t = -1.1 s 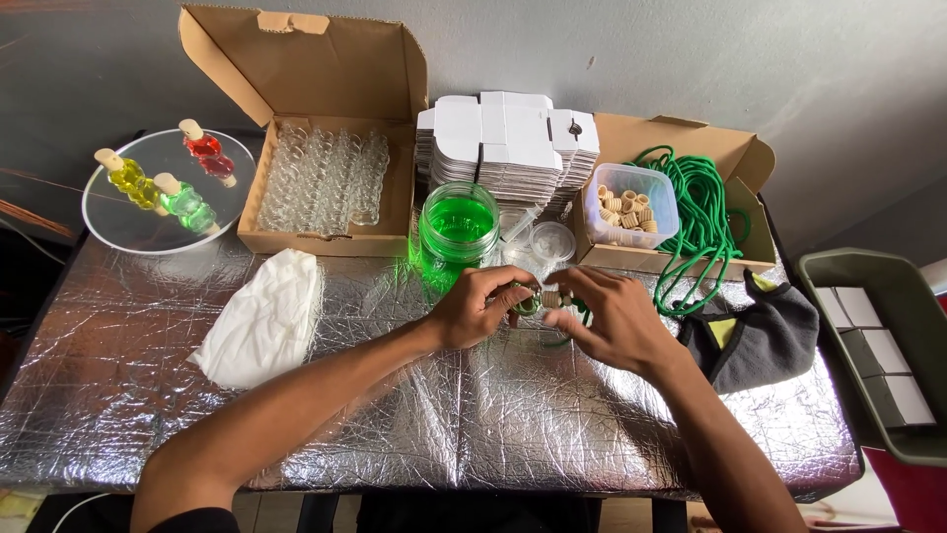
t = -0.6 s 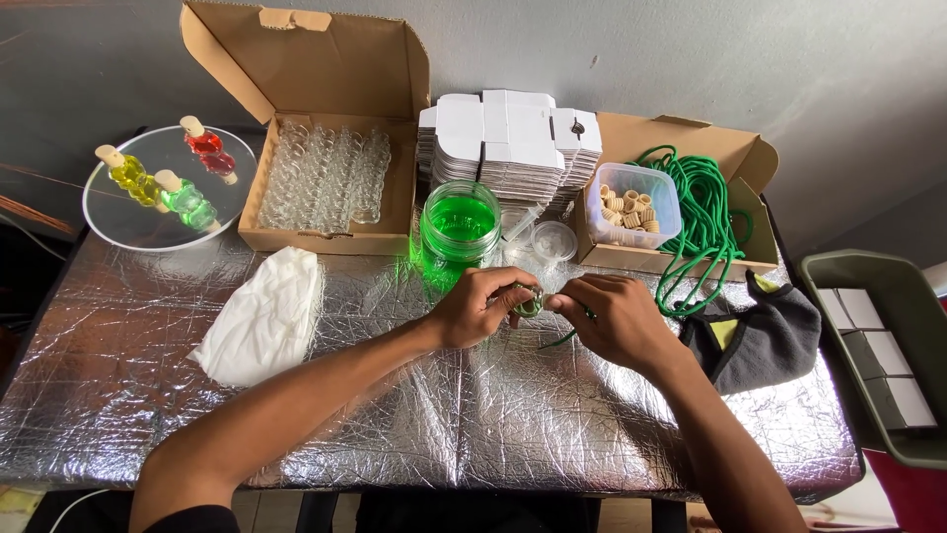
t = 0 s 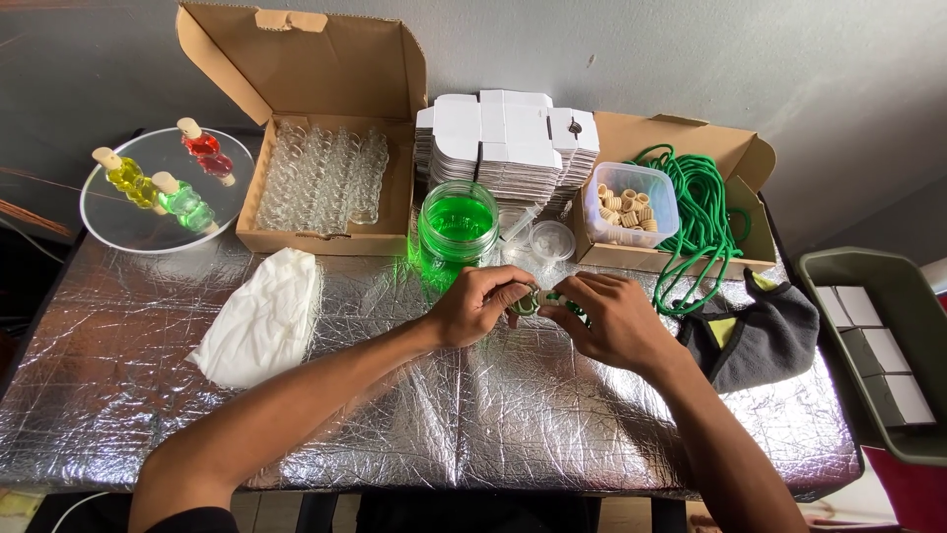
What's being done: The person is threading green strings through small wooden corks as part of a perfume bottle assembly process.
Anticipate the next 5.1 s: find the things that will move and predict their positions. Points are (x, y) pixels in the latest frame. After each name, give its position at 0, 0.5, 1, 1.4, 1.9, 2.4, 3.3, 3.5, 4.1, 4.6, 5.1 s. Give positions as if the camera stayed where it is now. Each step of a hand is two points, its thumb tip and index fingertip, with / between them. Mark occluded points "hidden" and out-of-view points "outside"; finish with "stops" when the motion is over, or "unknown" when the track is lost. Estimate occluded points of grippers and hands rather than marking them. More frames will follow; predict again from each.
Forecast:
wooden cork with green string: (556, 299) (556, 303) (562, 296) (559, 300) (556, 307) (559, 304) (543, 317) (542, 320) (537, 303) (548, 301) (550, 305)
left hand: (525, 288)/(539, 296) (540, 323)/(543, 295) (543, 324)/(539, 268) (534, 323)/(529, 306) (531, 331)/(537, 313) (538, 332)/(539, 302) (533, 337)/(526, 328) (532, 340)/(525, 335) (536, 321)/(526, 311) (536, 328)/(532, 312) (537, 331)/(536, 310)
right hand: (544, 309)/(551, 303) (547, 302)/(553, 300) (549, 297)/(548, 298) (543, 297)/(548, 312) (544, 304)/(542, 308) (542, 303)/(545, 307) (527, 326)/(527, 325) (526, 333)/(528, 331) (532, 311)/(522, 301) (657, 244)/(638, 254) (741, 233)/(719, 227)

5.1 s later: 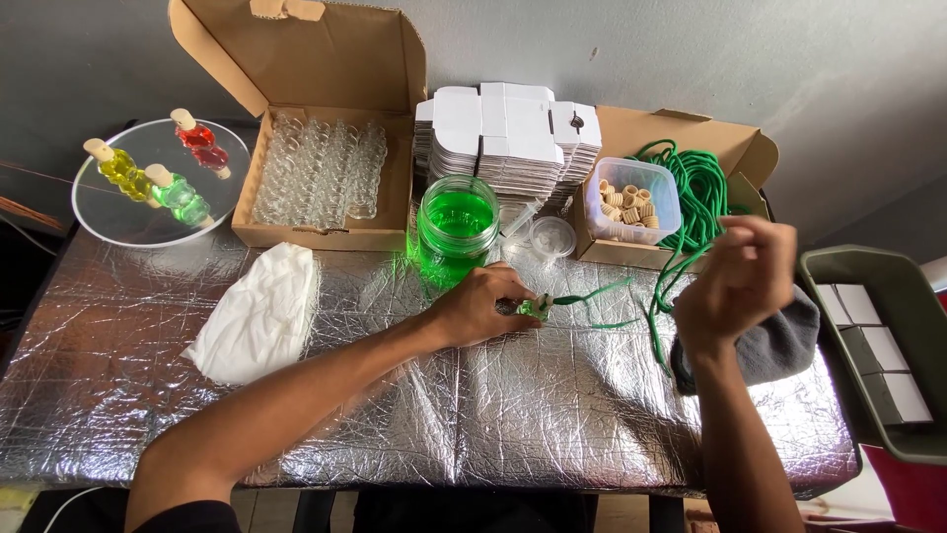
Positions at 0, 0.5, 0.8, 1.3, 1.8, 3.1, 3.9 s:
small glass bottle of green perfume: (528, 309) (527, 309) (529, 309) (527, 304) (545, 294) stops
wooden cork with green string: (550, 302) (547, 304) (550, 299) (547, 296) (561, 283) stops
left hand: (537, 327)/(536, 306) (537, 325)/(534, 310) (540, 324)/(535, 308) (538, 321)/(531, 303) (537, 315)/(531, 301) (531, 327)/(520, 322) (529, 322)/(516, 285)
right hand: (748, 231)/(724, 224) (598, 298)/(584, 298) (641, 259)/(633, 283) (541, 313)/(534, 288) (561, 294)/(552, 273) (580, 153)/(576, 118) unknown

